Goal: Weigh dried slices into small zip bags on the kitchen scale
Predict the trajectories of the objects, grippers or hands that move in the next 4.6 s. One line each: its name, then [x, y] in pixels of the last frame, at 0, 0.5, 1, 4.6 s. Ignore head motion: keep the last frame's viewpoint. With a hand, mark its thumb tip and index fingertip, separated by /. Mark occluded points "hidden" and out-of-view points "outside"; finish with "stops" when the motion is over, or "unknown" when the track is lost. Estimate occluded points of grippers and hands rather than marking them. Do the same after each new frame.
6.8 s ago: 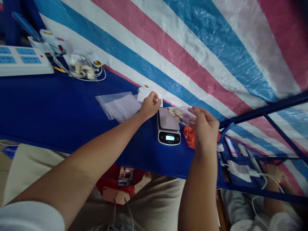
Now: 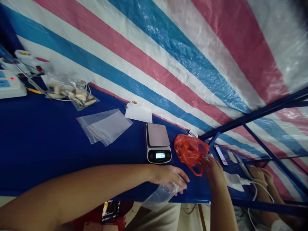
empty clear zip bag: [162, 195] [162, 193] [163, 189] [128, 142]
left hand: [188, 192]/[189, 184] [186, 188]/[188, 181] [188, 178]/[184, 170] [139, 169]/[135, 171]
right hand: [208, 156]/[208, 157] [195, 150]/[192, 146] [222, 164]/[215, 155] [160, 138]/[166, 134]

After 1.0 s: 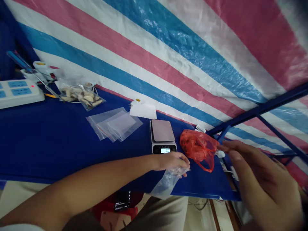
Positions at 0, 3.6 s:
empty clear zip bag: [167, 182] [133, 138]
left hand: [193, 172]/[189, 165] [144, 163]/[141, 165]
right hand: [227, 157]/[220, 148] [164, 133]/[169, 130]

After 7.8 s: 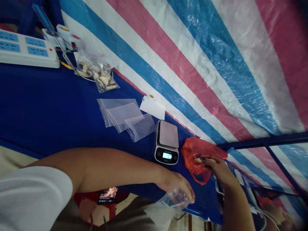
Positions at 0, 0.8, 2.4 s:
small clear zip bag: [167, 207] [179, 199] [174, 194]
handful of pale dried slices: [199, 160] [206, 181] [187, 167]
left hand: [193, 209]/[194, 200] [201, 209]/[199, 189] [195, 197]/[193, 186]
right hand: [202, 159]/[200, 157] [195, 181]/[194, 180] [187, 174]/[191, 184]

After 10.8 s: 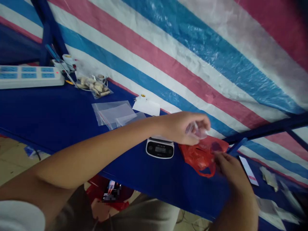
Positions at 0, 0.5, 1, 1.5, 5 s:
small clear zip bag: [193, 130] [164, 137] [164, 137] [164, 137] [170, 136]
handful of pale dried slices: [160, 156] [163, 132] [163, 132] [163, 132] [166, 131]
left hand: [195, 142]/[206, 134] [158, 200]/[153, 206] [127, 152]/[118, 162] [155, 156]/[155, 156] [164, 133]/[165, 135]
right hand: [212, 151]/[212, 157] [215, 149]/[211, 146] [214, 141]/[201, 137] [219, 143]/[216, 160] unknown

